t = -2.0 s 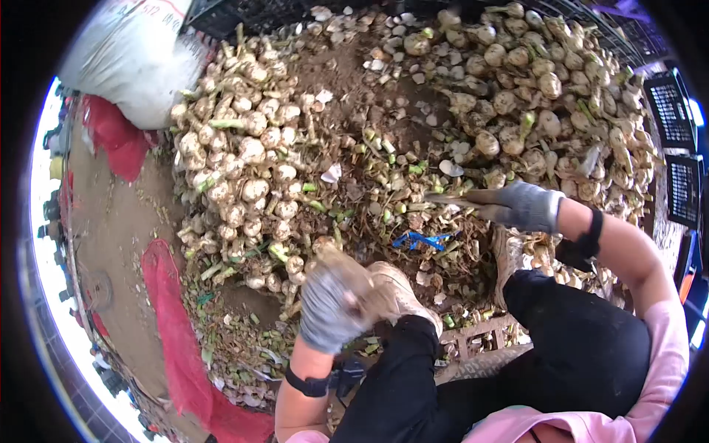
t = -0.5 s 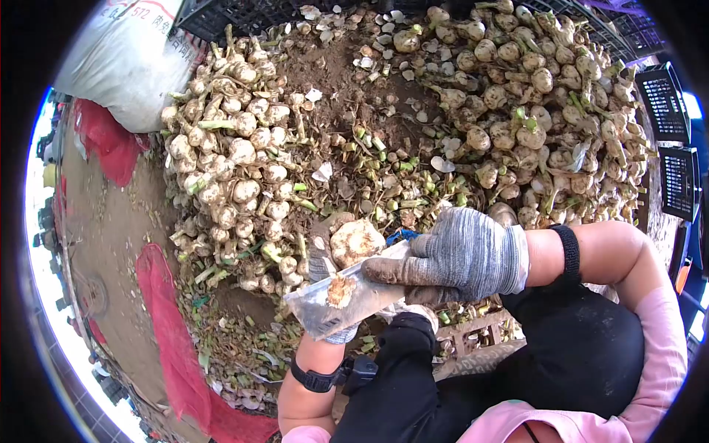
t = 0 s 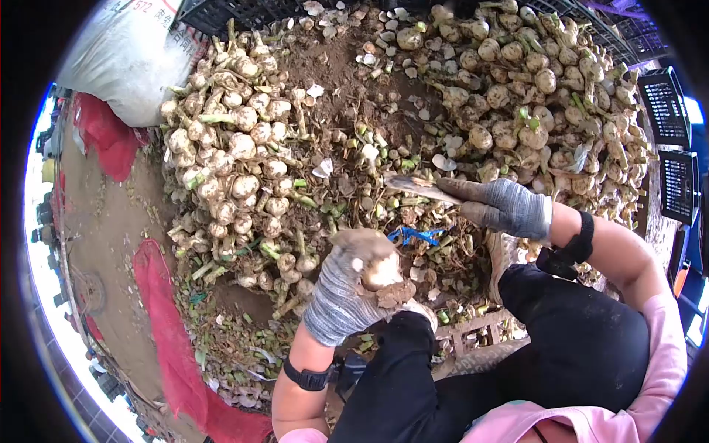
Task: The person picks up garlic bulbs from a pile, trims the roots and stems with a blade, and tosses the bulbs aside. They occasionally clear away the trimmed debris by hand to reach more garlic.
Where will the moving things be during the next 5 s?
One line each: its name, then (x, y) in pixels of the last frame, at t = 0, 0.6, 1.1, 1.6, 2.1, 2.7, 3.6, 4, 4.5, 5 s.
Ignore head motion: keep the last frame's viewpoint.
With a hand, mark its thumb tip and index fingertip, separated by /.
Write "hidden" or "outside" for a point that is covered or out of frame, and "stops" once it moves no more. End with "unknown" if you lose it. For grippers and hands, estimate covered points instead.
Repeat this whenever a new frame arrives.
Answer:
wide-bladed knife: (423, 188) (446, 198) (423, 208) (358, 284) (364, 298) (418, 206) (424, 212) (390, 251) (371, 292) (423, 201)
garlic bulb: (380, 268) (405, 204) hidden hidden hidden hidden hidden hidden hidden hidden
garlic bulb: hidden hidden (281, 255) (352, 248) (366, 250) (376, 276) hidden hidden hidden hidden
garlic bulb: hidden hidden (343, 258) hidden hidden hidden (342, 252) (342, 235) (367, 252) (378, 272)
left hand: (412, 280)/(393, 251) (374, 241)/(360, 211) (298, 264)/(285, 245) (388, 282)/(398, 251) (417, 284)/(416, 264) (407, 291)/(393, 265) (349, 263)/(351, 254) (351, 243)/(342, 215) (409, 279)/(400, 253) (408, 291)/(393, 270)
right hand: (464, 214)/(443, 184) (468, 214)/(459, 202) (457, 223)/(445, 206) (430, 284)/(384, 252) (436, 303)/(386, 260) (463, 224)/(440, 199) (460, 229)/(447, 211) (446, 264)/(412, 226) (441, 293)/(395, 256) (475, 228)/(446, 195)

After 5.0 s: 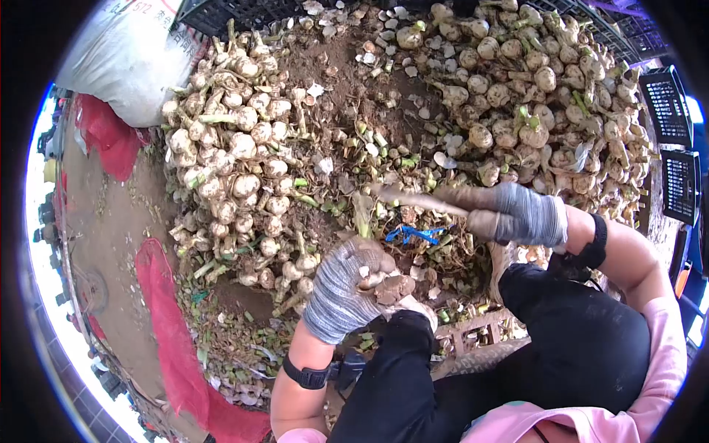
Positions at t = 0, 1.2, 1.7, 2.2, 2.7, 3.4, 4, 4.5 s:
wide-bladed knife: (421, 200) (385, 243) (348, 303) (424, 165) (373, 254) (458, 211) (444, 219) (443, 208)
garlic bulb: hidden (336, 245) (365, 246) (370, 276) (382, 280) hidden hidden hidden
left hand: (406, 290)/(391, 269) (309, 246)/(331, 229) (415, 294)/(360, 221) (398, 271)/(384, 248) (417, 292)/(397, 283) (295, 256)/(280, 249) (289, 256)/(279, 256) (95, 139)/(111, 115)
right hand: (472, 227)/(444, 194) (443, 260)/(409, 222) (424, 310)/(373, 278) (455, 209)/(438, 176) (452, 248)/(417, 219) (467, 223)/(460, 209) (459, 230)/(451, 214) (471, 228)/(461, 211)

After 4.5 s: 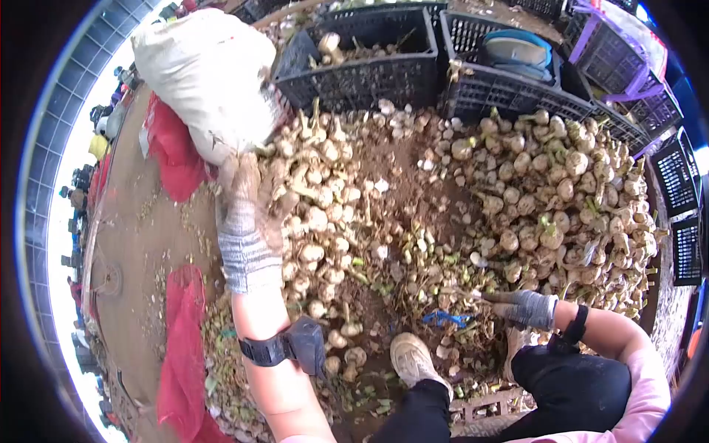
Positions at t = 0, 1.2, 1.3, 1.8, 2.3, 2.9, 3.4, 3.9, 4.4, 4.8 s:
wide-bladed knife: (474, 297) (469, 307) (469, 309) (445, 305) (402, 349) (439, 307) (469, 303) (446, 311) (396, 355) (472, 247)
garlic bulb: hidden (323, 344) (323, 344) (360, 316) (409, 318) (413, 341) (416, 284) hidden hidden hidden
garlic bulb: (356, 357) (356, 357) (356, 357) hidden hidden hidden hidden (358, 337) (410, 316) (411, 335)
left hand: (242, 180)/(243, 161) (328, 342)/(318, 340) (332, 345)/(319, 343) (378, 323)/(360, 303) (439, 347)/(414, 305) (439, 361)/(427, 342) (378, 319)/(363, 284) (347, 333)/(349, 329) (441, 355)/(414, 305) (439, 354)/(408, 312)
right hand: (494, 312)/(487, 300) (481, 316)/(475, 305) (481, 318)/(475, 306) (479, 323)/(464, 298) (452, 355)/(421, 327) (480, 320)/(461, 301) (489, 314)/(482, 303) (478, 326)/(463, 304) (450, 361)/(417, 338) (491, 279)/(479, 257)

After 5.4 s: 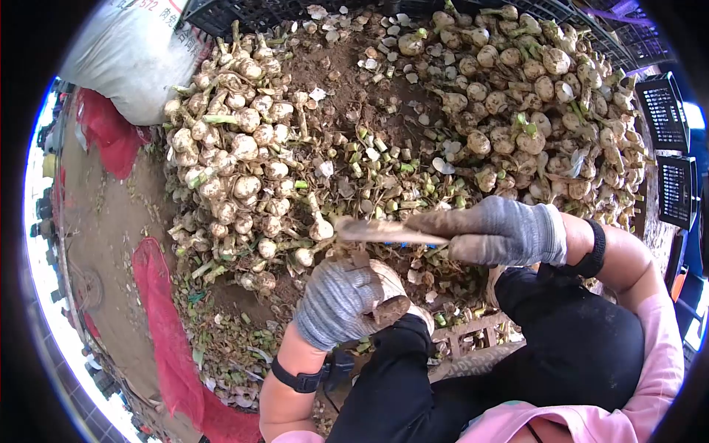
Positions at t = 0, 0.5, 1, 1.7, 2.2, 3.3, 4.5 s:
wide-bladed knife: (385, 233) (430, 226) (415, 214) (360, 289) (391, 275) (428, 226) (377, 291)
garlic bulb: (379, 284) (413, 179) hidden hidden hidden hidden hidden
garlic bulb: (320, 229) (320, 225) (320, 222) (362, 245) (383, 248) (588, 99) hidden
garlic bulb: (336, 258) (336, 258) (336, 258) (336, 258) (336, 258) (336, 258) (386, 249)
left hand: (399, 306)/(380, 295) (345, 262)/(332, 199) (327, 235)/(324, 217) (410, 275)/(414, 254) (407, 262)/(393, 237) (333, 237)/(321, 219) (415, 274)/(393, 236)
right hand: (452, 254)/(414, 227) (458, 238)/(444, 222) (458, 233)/(436, 205) (431, 294)/(382, 257) (447, 273)/(411, 247) (457, 237)/(444, 221) (438, 284)/(396, 261)

